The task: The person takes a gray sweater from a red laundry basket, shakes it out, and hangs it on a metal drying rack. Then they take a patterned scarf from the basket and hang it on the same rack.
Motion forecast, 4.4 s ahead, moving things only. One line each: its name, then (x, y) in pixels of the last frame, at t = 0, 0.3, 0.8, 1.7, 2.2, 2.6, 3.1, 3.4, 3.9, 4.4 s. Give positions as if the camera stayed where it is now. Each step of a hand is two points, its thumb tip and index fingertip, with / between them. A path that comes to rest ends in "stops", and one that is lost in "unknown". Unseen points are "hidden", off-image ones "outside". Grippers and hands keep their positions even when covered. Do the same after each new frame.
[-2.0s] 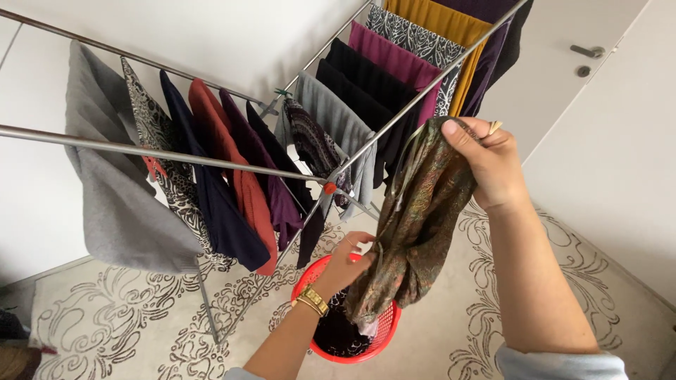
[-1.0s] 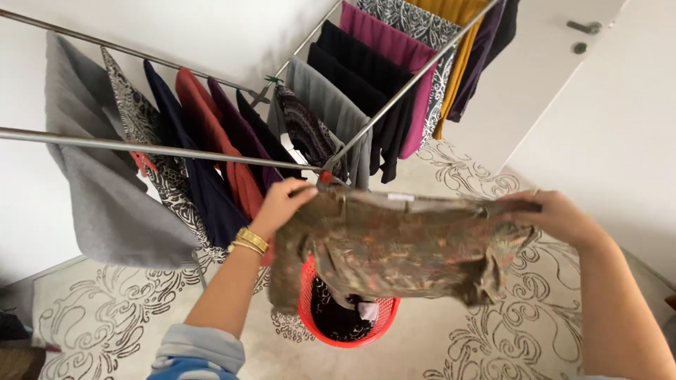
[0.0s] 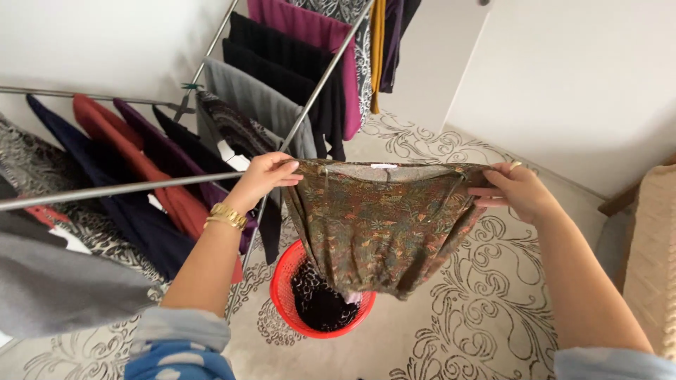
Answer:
olive patterned blouse: (380, 224) (409, 159) (413, 180) (380, 233) (346, 201) (325, 226) (298, 244) (296, 229) (272, 180) (255, 159)
left hand: (297, 164)/(299, 164) (299, 68)/(298, 70) (327, 214)/(327, 212) (301, 166)/(298, 160) (290, 133)/(289, 126) (288, 116)/(286, 105) (309, 121)/(298, 94) (288, 106)/(280, 93) (243, 31)/(239, 28) outside
right hand: (486, 173)/(481, 177) (561, 78)/(555, 79) (497, 237)/(498, 239) (477, 167)/(478, 162) (428, 122)/(426, 115) (360, 95)/(357, 90) (294, 91)/(295, 83) (304, 82)/(302, 65) (325, 202)/(344, 161) (261, 264)/(320, 194)

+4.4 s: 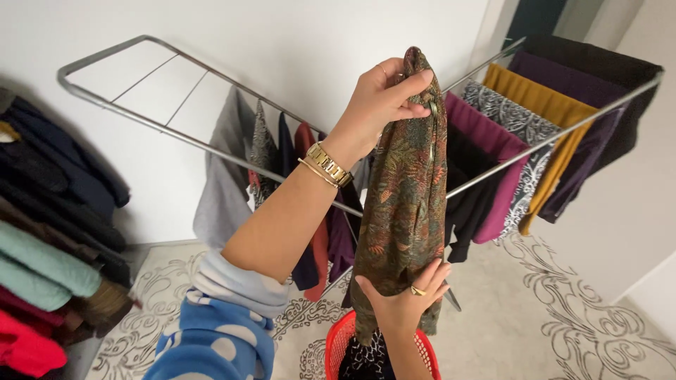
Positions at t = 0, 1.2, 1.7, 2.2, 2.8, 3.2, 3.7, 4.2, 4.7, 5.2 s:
olive patterned blouse: (407, 201) (262, 142) (219, 112) (178, 62) (135, 73) (133, 105) (138, 123) (110, 139) (107, 195) (139, 132)
left hand: (432, 74)/(425, 80) (116, 21)/(123, 24) (22, 64)/(32, 63) outside/(6, 75) outside outside outside (45, 95)/(48, 107) (77, 92)/(70, 94) (79, 81)/(73, 76)
right hand: (359, 280)/(439, 260) (327, 189)/(332, 167) (305, 121)/(296, 99) (255, 69)/(253, 53) (164, 58)/(143, 38) (187, 101)/(152, 79) (173, 108)/(170, 108) (145, 89)/(136, 90) (78, 94)/(69, 82) (101, 81)/(93, 83)

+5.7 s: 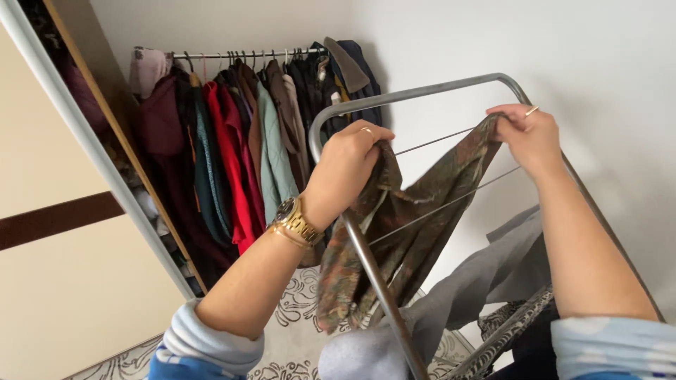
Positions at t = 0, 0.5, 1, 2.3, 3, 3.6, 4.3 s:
olive patterned blouse: (407, 227) (420, 213) (424, 211) (480, 228) (559, 239) (512, 258) (489, 237)
left hand: (370, 148)/(389, 137) (358, 155)/(358, 143) (335, 166)/(362, 146) (492, 213)/(502, 197) (631, 372)/(665, 360) (587, 379)/(593, 369) (469, 281)/(483, 267)
right hand: (503, 122)/(488, 114) (540, 121)/(534, 107) (556, 107)/(548, 103) outside outside outside (608, 176)/(597, 166)

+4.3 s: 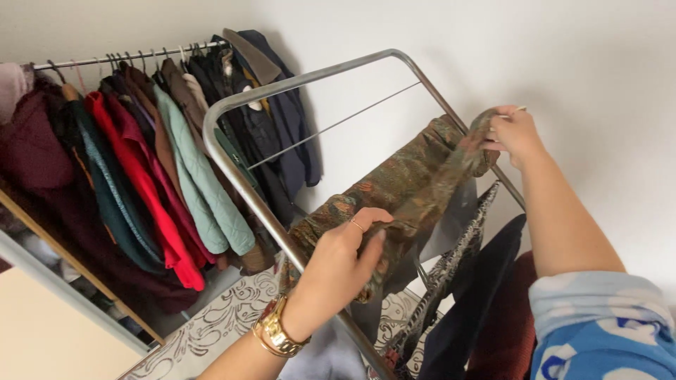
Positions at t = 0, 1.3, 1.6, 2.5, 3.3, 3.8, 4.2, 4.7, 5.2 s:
olive patterned blouse: (407, 195) (372, 191) (375, 197) (337, 234) (344, 237) (338, 244) (359, 228) (357, 215) (326, 245)
left hand: (381, 237)/(392, 221) (393, 264)/(341, 260) (392, 267)/(361, 256) (288, 280)/(281, 242) (256, 232)/(268, 233) (280, 194)/(294, 192) (275, 240)/(298, 218) (269, 212)/(281, 196) (289, 202)/(307, 181)
right hand: (495, 122)/(487, 115) (418, 161)/(413, 154) (425, 167)/(419, 174) (366, 194)/(349, 176) (325, 215)/(312, 187) (292, 206)/(288, 167) (372, 191)/(362, 183) (336, 271)/(330, 267) (303, 226)/(301, 182)

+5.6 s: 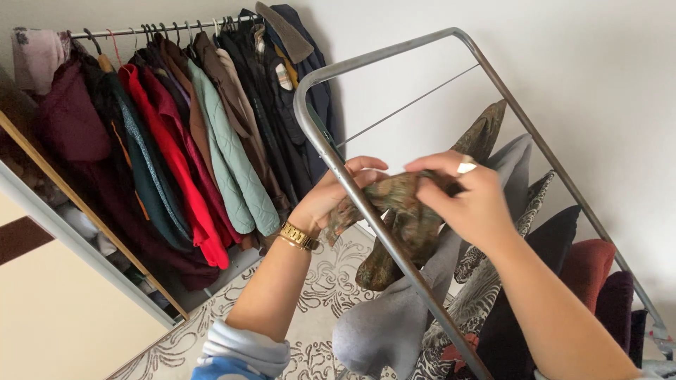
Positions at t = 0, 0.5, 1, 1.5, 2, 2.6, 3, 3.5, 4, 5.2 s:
olive patterned blouse: (412, 211) (430, 206) (422, 210) (433, 184) (430, 195) (411, 187) (406, 209) (404, 217) (424, 211) (444, 209)
left hand: (377, 178)/(387, 167) (372, 200)/(381, 190) (388, 201)/(396, 178) (399, 195)/(408, 180) (392, 177)/(402, 168) (363, 193)/(364, 190) (372, 239)/(369, 213) (366, 260)/(372, 237) (358, 226)/(369, 223) (482, 152)/(491, 156)
right hand: (419, 184)/(407, 170) (497, 206)/(496, 230) (455, 200)/(433, 190) (397, 213)/(410, 211) (425, 207)/(432, 193) (398, 218)/(398, 205) (422, 206)/(411, 192) (419, 194)/(397, 173) (461, 176)/(458, 168) (500, 143)/(498, 142)

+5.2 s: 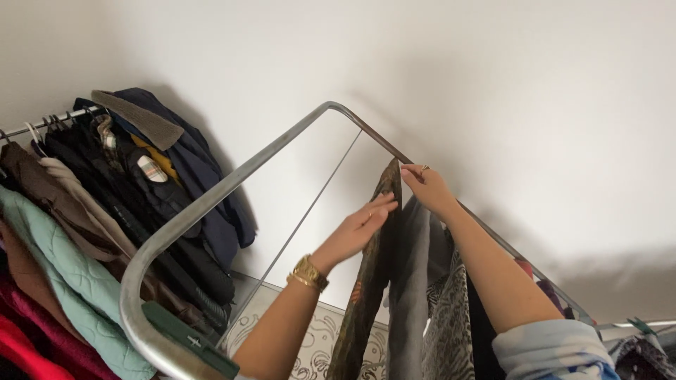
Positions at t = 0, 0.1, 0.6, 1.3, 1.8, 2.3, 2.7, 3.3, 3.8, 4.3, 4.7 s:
left hand: (387, 209)/(399, 204) (384, 215)/(398, 210) (375, 231)/(389, 235) (396, 216)/(410, 212) (394, 220)/(411, 214) (391, 232)/(413, 216) stops
right hand: (404, 173)/(402, 169) (402, 169)/(402, 169) (403, 157)/(404, 170) (428, 154)/(430, 161) (449, 175)/(453, 179) (396, 158)/(410, 170) (434, 156)/(436, 163) (408, 190)/(411, 187) (398, 168)/(405, 177) (463, 166)/(464, 171) (450, 170)/(459, 179)

